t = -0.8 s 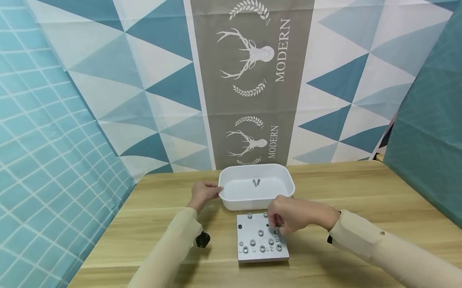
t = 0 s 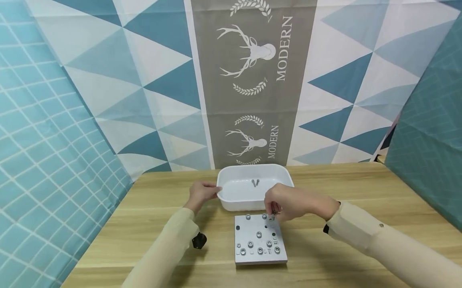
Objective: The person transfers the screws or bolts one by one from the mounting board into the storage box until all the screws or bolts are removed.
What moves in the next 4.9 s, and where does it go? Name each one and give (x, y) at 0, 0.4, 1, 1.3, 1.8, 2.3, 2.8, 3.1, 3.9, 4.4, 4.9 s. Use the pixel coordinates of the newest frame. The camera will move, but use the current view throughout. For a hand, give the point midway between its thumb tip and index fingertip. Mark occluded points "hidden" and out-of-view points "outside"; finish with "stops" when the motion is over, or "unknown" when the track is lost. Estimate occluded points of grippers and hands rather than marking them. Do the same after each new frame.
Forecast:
small silver bolt: (274, 216) (270, 201) (266, 185) (264, 180) (257, 180) (254, 176) (249, 185) stops
right hand: (271, 217) (267, 199) (262, 183) (261, 179) (255, 176) (253, 173) (251, 172) (252, 175) (250, 193) (244, 207) (239, 224)

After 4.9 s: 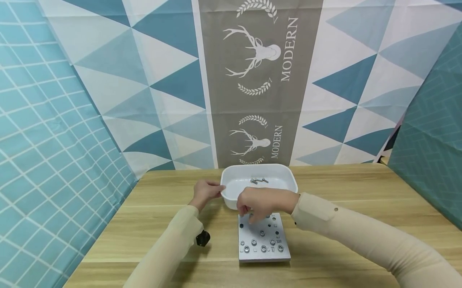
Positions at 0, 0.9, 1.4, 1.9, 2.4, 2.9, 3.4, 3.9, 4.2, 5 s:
black bolt: (241, 226) (241, 226) (241, 225) (240, 225) (240, 225) (241, 225) (241, 224) (244, 219) (247, 215) (249, 196)
right hand: (243, 222) (239, 230) (237, 231) (237, 230) (237, 229) (237, 226) (238, 222) (240, 218) (243, 213) (246, 195)

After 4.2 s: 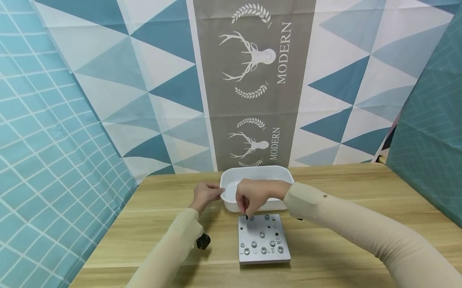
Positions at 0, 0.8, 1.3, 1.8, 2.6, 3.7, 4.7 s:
black bolt: (247, 217) (249, 198) (253, 190) (257, 184) (255, 182) (252, 187) (252, 186)
right hand: (243, 215) (245, 197) (249, 190) (252, 184) (251, 177) (250, 188) (257, 235)

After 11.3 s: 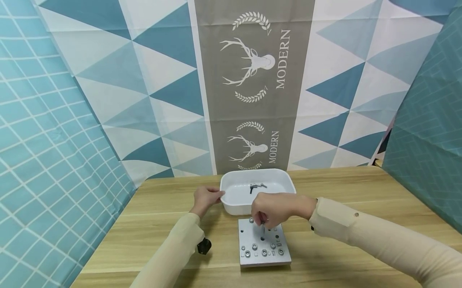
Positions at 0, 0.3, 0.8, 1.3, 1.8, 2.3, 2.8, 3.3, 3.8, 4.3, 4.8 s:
large silver bolt: (263, 228) (263, 223) (263, 219) (262, 213) (263, 204) (265, 197) (264, 188) (262, 184) (263, 183) (265, 189) (266, 195)
right hand: (260, 226) (259, 222) (260, 218) (259, 212) (259, 202) (260, 194) (259, 185) (258, 181) (258, 178) (259, 177) (262, 182)

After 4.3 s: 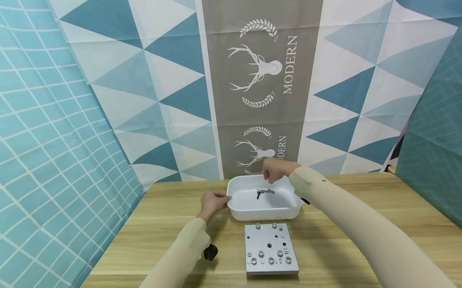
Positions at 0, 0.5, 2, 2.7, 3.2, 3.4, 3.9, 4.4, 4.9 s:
right hand: (266, 182) (269, 187) (270, 209) (271, 226) (275, 241) (278, 247) (284, 260) (285, 267) (286, 266)

